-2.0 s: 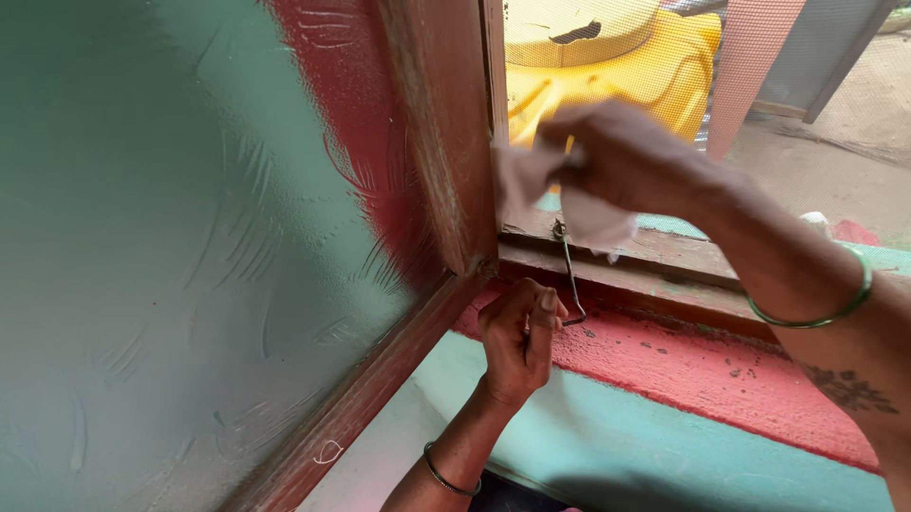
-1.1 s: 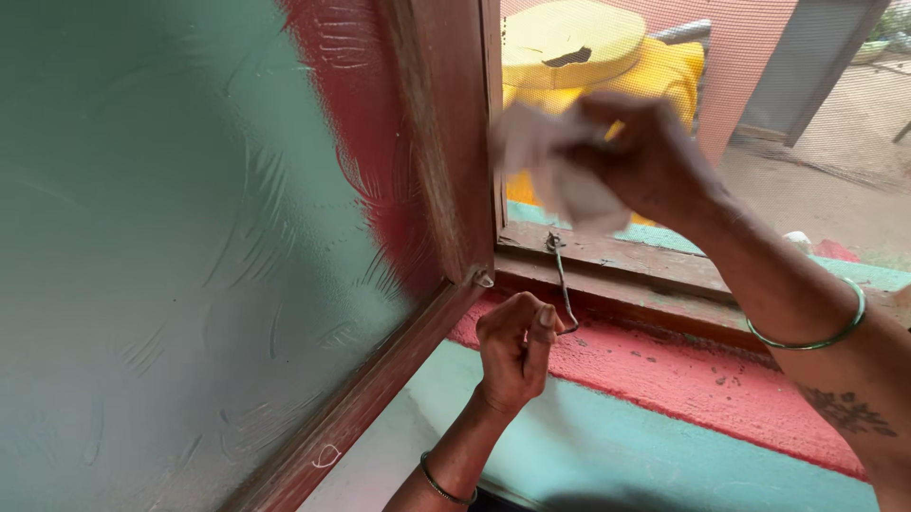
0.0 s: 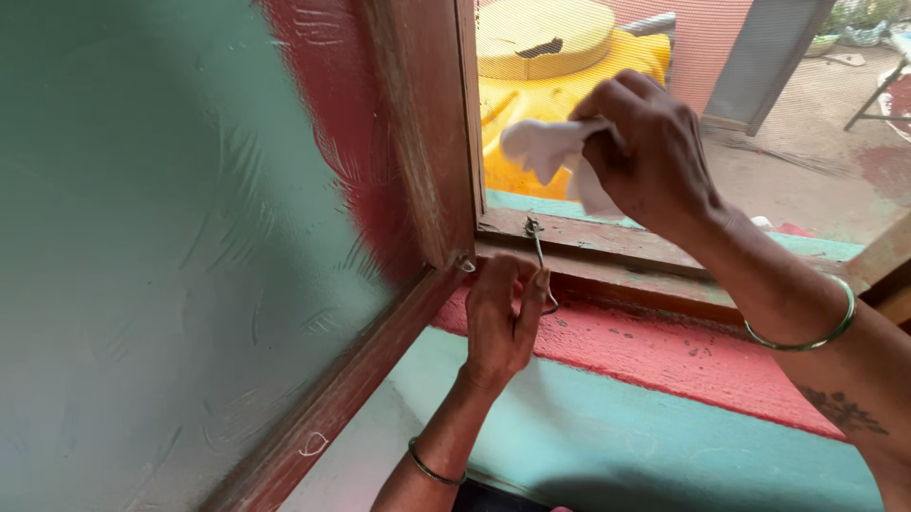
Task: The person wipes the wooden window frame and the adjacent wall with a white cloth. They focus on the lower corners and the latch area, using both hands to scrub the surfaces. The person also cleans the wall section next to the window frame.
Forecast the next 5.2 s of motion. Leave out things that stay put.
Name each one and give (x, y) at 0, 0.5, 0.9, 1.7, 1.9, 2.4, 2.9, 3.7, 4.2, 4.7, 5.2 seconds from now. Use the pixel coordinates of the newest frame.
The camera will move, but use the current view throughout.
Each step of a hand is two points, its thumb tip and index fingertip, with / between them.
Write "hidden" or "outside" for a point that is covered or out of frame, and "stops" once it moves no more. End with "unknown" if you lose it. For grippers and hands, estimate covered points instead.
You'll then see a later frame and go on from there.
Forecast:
white cloth: (558, 154) (574, 242) (563, 252) (559, 244) (606, 268) (550, 235) (581, 240) (493, 213) (511, 160) (518, 212) (543, 244)
left hand: (542, 272)/(537, 282) (575, 287)/(568, 285) (556, 282)/(551, 280) (550, 279)/(548, 277) (551, 277)/(543, 287) (557, 284)/(547, 286) (558, 290)/(549, 285) (562, 287)/(550, 295) (556, 287)/(543, 304) (562, 298)/(543, 314) (555, 295)/(541, 308)
right hand: (592, 130)/(589, 123) (601, 237)/(588, 228) (598, 252)/(576, 240) (614, 271)/(580, 261) (642, 280)/(629, 267) (602, 270)/(552, 242) (612, 239)/(609, 219) (510, 224)/(500, 214) (532, 149)/(535, 138) (536, 196)/(524, 187) (587, 263)/(563, 244)

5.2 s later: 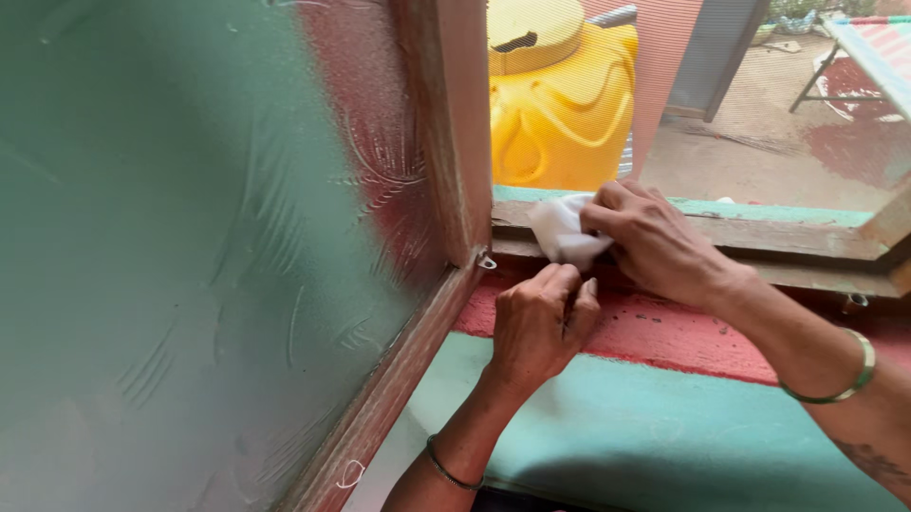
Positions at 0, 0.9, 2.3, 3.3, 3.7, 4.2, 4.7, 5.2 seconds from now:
white cloth: (565, 230) (628, 242) (502, 149) (506, 234) (526, 166) (508, 241) (558, 210) (618, 229)
right hand: (612, 248)/(587, 229) (687, 262)/(647, 245) (504, 171)/(495, 143) (521, 236)/(502, 228) (539, 167)/(536, 155) (536, 231)/(515, 228) (596, 219)/(573, 202) (656, 217)/(642, 204)

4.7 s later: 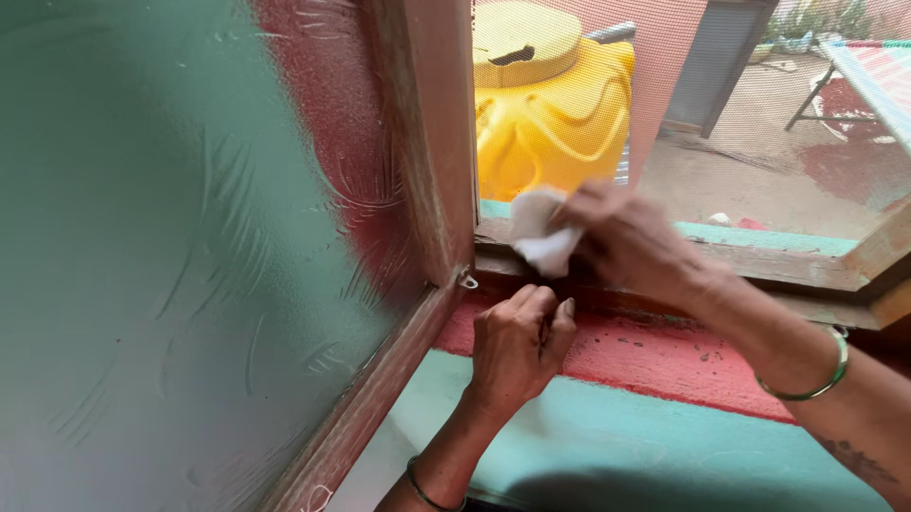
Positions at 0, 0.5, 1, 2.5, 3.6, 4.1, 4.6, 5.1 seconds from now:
white cloth: (541, 230) (600, 251) (577, 275) (575, 260) (474, 179) (477, 235) (473, 240) (530, 228)
right hand: (578, 240)/(556, 223) (637, 240)/(623, 227) (628, 292)/(608, 278) (602, 278)/(601, 255) (478, 206)/(456, 163) (502, 245)/(510, 236) (498, 243)/(476, 234) (571, 217)/(552, 196)

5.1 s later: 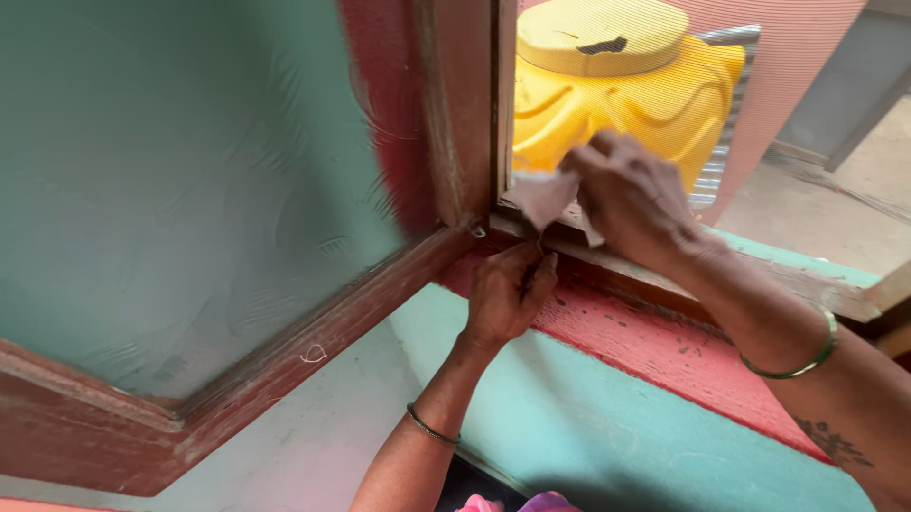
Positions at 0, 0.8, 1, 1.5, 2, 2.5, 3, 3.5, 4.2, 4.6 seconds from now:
white cloth: (545, 196) (634, 220) (602, 235) (605, 232) (601, 264) (594, 229) (623, 204) (607, 221) (618, 241) (641, 272)
right hand: (584, 194)/(570, 172) (660, 222)/(654, 198) (635, 258)/(619, 232) (646, 252)/(630, 226) (637, 277)/(623, 262) (623, 267)/(613, 229) (656, 225)/(642, 190) (647, 236)/(629, 207) (646, 233)/(636, 207) (662, 253)/(654, 249)

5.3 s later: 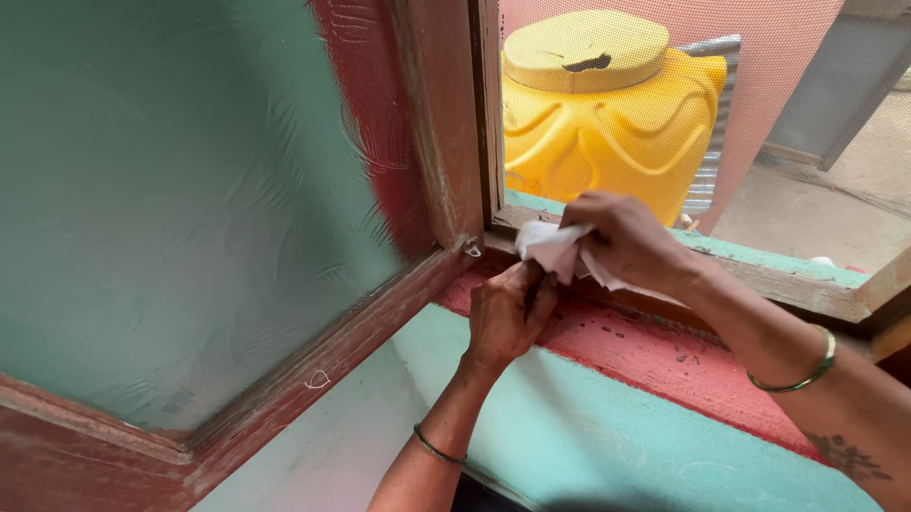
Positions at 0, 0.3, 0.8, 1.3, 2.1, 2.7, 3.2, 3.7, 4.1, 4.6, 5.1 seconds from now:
white cloth: (555, 249) (535, 142) (495, 205) (514, 205) (503, 200) (549, 188) (591, 227) (603, 264) (608, 262) (604, 268) (600, 250)
right hand: (579, 241)/(562, 234) (559, 120)/(573, 108) (511, 224)/(497, 214) (529, 184)/(507, 174) (521, 184)/(503, 169) (586, 172)/(568, 159) (630, 215)/(606, 205) (636, 255)/(617, 249) (656, 259)/(630, 247) (638, 264)/(628, 250) (620, 279)/(621, 242)

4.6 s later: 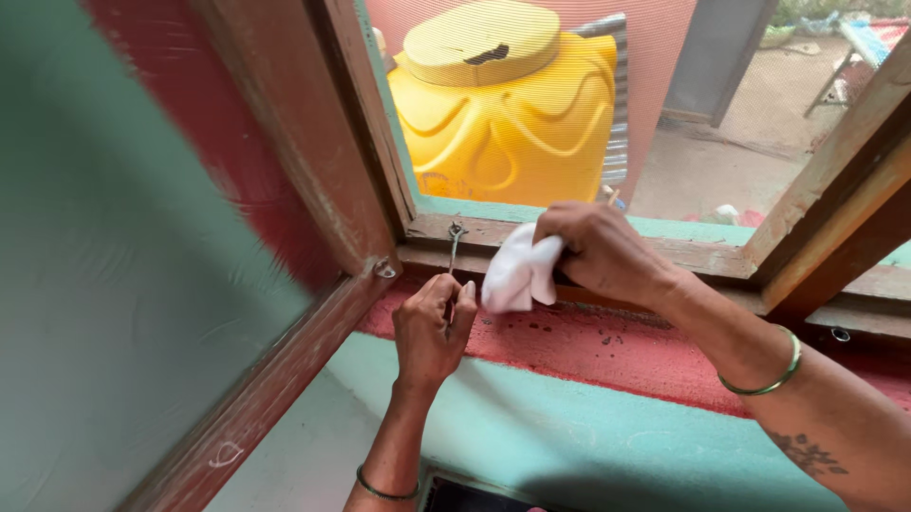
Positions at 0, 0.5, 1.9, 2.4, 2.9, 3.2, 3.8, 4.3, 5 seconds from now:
white cloth: (520, 269) (514, 251) (521, 245) (492, 261) (486, 171) (416, 119) (418, 217) (393, 141) (436, 210)
right hand: (551, 259)/(539, 247) (537, 277)/(531, 240) (559, 242)/(534, 223) (531, 272)/(517, 265) (514, 167)/(502, 158) (445, 124)/(446, 101) (440, 217)/(438, 202) (434, 166)/(405, 147) (436, 192)/(419, 178)

